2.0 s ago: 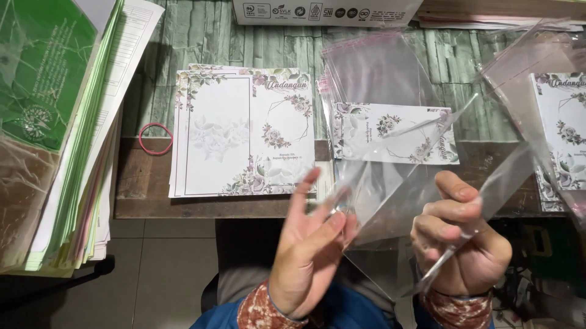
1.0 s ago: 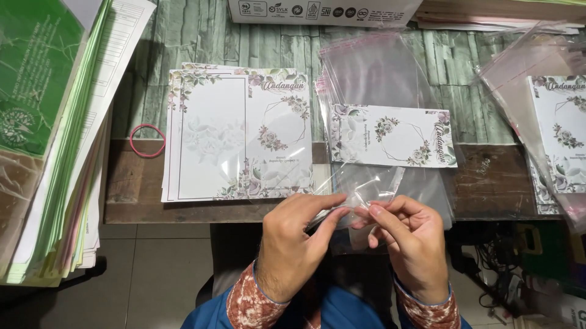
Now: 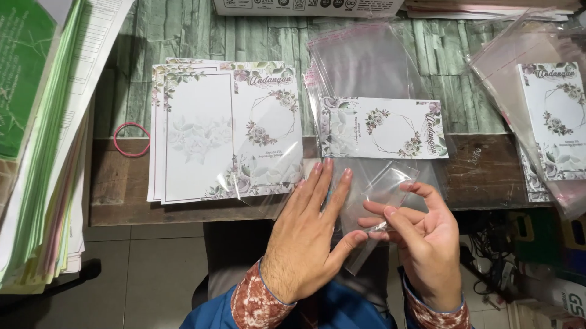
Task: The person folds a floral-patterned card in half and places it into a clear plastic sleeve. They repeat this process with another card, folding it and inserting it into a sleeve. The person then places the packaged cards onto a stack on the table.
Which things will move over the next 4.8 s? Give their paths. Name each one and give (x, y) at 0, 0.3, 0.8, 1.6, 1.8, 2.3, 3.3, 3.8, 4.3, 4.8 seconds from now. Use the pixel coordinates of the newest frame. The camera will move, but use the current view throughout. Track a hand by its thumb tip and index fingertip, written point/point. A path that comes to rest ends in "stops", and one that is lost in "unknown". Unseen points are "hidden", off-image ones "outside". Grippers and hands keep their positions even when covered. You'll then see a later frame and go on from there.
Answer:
clear plastic sleeve: (320, 187) (318, 186) (316, 175) (319, 174) (319, 174) (306, 174) (286, 161) (303, 134) (311, 128) (305, 148)
floral invitation card: (383, 128) (383, 128) (383, 128) (383, 128) (383, 128) (382, 127) (432, 137) (530, 150) (439, 203) (447, 198)
floral invitation card: (234, 133) (232, 135) (218, 155) stops
left hand: (366, 233)/(350, 171) (369, 237)/(371, 187) (372, 238)/(390, 206) (379, 218)/(370, 204) (367, 212)/(367, 204) (342, 206)/(355, 195) (334, 188)/(332, 173) (329, 164)/(342, 152) (345, 163)/(359, 148) (342, 194)/(369, 161)
right hand: (391, 210)/(401, 191) (400, 208)/(406, 189) (395, 205)/(398, 188) (397, 202)/(406, 179) (400, 201)/(416, 188) (417, 135)/(437, 93) (475, 204)/(481, 153) (574, 195)/outside (474, 223)/(476, 215) (481, 218)/(484, 211)

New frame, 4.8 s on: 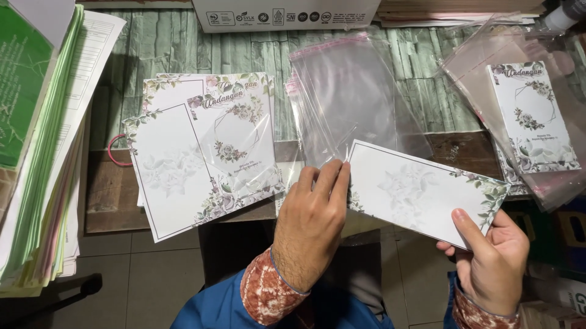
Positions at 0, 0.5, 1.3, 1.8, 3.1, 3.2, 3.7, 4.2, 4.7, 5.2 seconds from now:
clear plastic sleeve: (284, 151) (285, 159) (331, 183) (338, 187) (346, 183) (344, 166) (345, 144) (366, 136) (397, 142) (379, 136)
floral invitation card: (424, 194) (419, 200) (353, 182) (348, 175) (345, 183) (341, 169) (340, 170) (389, 147) (421, 159) (400, 145)
left hand: (321, 192)/(342, 160) (327, 213)/(341, 166) (369, 229)/(382, 207) (376, 275)/(386, 268) (357, 133)/(342, 148) (341, 110)/(338, 128) (369, 83)/(369, 104) (325, 88)/(333, 89) (362, 144)/(356, 133) (342, 153)/(334, 143)
right hand: (457, 212)/(460, 205) (454, 215)/(458, 204) (390, 219)/(397, 242) (391, 214)/(383, 228) (414, 98)/(394, 100) (424, 96)/(401, 95) (439, 108)/(396, 74) (402, 114)/(401, 122) (452, 123)/(446, 146) (428, 133)/(432, 129)

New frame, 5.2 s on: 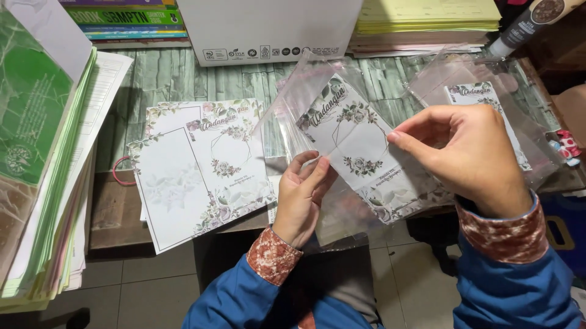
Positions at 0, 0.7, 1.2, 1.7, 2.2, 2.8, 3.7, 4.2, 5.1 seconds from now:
clear plastic sleeve: (353, 146) (370, 151) (363, 146) (348, 141) (353, 160) (330, 148) outside (539, 132) (499, 134)
floral invitation card: (368, 151) (380, 152) (373, 160) (357, 149) (362, 160) (333, 166) outside (539, 137) (498, 137)
left hand: (324, 163)/(317, 155) (322, 160)/(317, 160) (328, 163)/(322, 165) (327, 161)/(305, 167) (326, 163)/(331, 180) (306, 142)/(297, 126) (443, 153)/(477, 134) (462, 185)/(471, 179) (466, 165)/(438, 144)
right hand: (389, 140)/(393, 137) (391, 129)/(404, 131) (396, 139)/(379, 111) (415, 131)/(417, 134) (422, 133)/(428, 148) (407, 158)/(393, 148) outside (561, 164)/(561, 144) (505, 154)/(509, 138)

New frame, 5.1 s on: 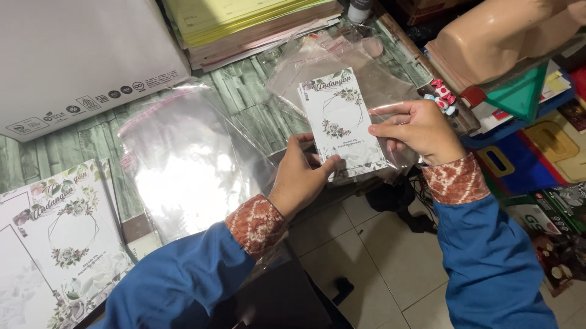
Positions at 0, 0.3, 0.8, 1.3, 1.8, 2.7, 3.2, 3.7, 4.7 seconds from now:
clear plastic sleeve: (353, 117) (346, 114) (350, 116) (359, 110) (362, 106) (362, 109) (357, 99) stops
floral invitation card: (342, 124) (336, 118) (340, 122) (351, 116) (356, 111) (355, 114) (350, 112) stops
floral invitation card: (32, 270) (32, 270) (32, 270) (32, 270) (32, 270) (32, 270) (32, 270) (64, 260) (132, 278)
left hand: (335, 158)/(311, 140) (324, 149)/(309, 137) (326, 146)/(314, 141) (347, 138)/(315, 110) (350, 137)/(321, 110) (347, 143)/(328, 110) (306, 192)/(288, 163) outside/(46, 297) outside
right hand: (370, 133)/(375, 112) (414, 104)/(425, 91) (397, 149)/(399, 131) (409, 134)/(409, 116) (417, 126)/(437, 96) (340, 111)/(333, 88) (334, 116)/(331, 89) (290, 203)/(284, 169) (130, 271)/(139, 208)

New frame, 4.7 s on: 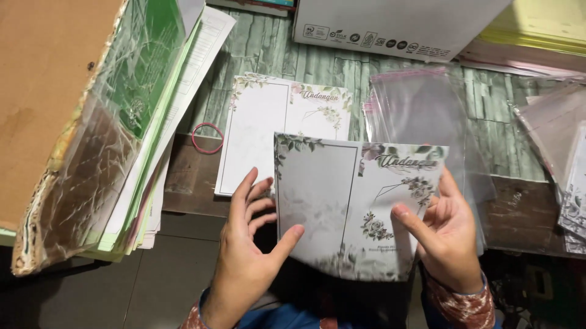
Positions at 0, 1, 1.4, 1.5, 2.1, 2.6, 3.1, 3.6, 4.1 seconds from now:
floral invitation card: (355, 208) (347, 205) (343, 204) (345, 194) (370, 288) (363, 310) (368, 301) stops
left hand: (296, 228)/(252, 171) (320, 208)/(315, 174) (364, 173)/(366, 145) (370, 169)/(370, 158) (354, 273)/(360, 236) (345, 303)/(337, 256) (346, 298)/(341, 260) (339, 293)/(345, 265) (341, 289)/(342, 264)
right hand: (397, 208)/(424, 160) (430, 235)/(397, 232) (412, 224)/(396, 227) (412, 215)/(406, 221) (370, 259)/(385, 235) (359, 276)/(361, 264) (362, 266)/(363, 265) (355, 268)/(355, 266) (354, 268)/(356, 268)

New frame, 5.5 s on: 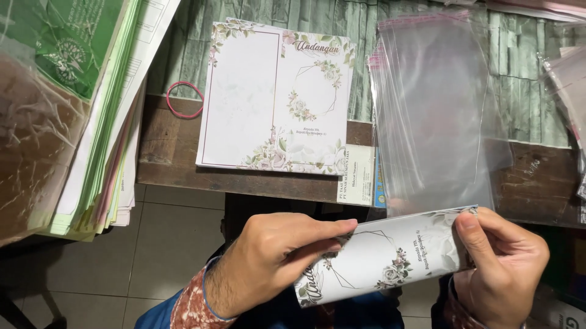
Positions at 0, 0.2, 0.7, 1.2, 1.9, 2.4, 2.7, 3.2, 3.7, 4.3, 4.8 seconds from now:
floral invitation card: (385, 256) (387, 249) (383, 263) (347, 326) (349, 326) outside outside outside outside outside (338, 266)
left hand: (336, 247)/(354, 223) (338, 237)/(347, 212) (327, 262)/(329, 235) (307, 309)/(314, 290) (308, 305)/(316, 290) (310, 307)/(318, 293) (314, 307)/(321, 297) (320, 316)/(326, 304) (328, 319)/(335, 309) (333, 312)/(345, 300) (336, 245)/(351, 237)
right hand: (463, 214)/(455, 224) (472, 212)/(464, 211) (459, 232)/(455, 228) (404, 300)/(404, 296) (393, 303)/(387, 298) (341, 304)/(341, 305) (338, 303)/(339, 306) (355, 316)/(341, 303) (368, 314)/(345, 302) (379, 305)/(343, 294) (421, 247)/(375, 235)

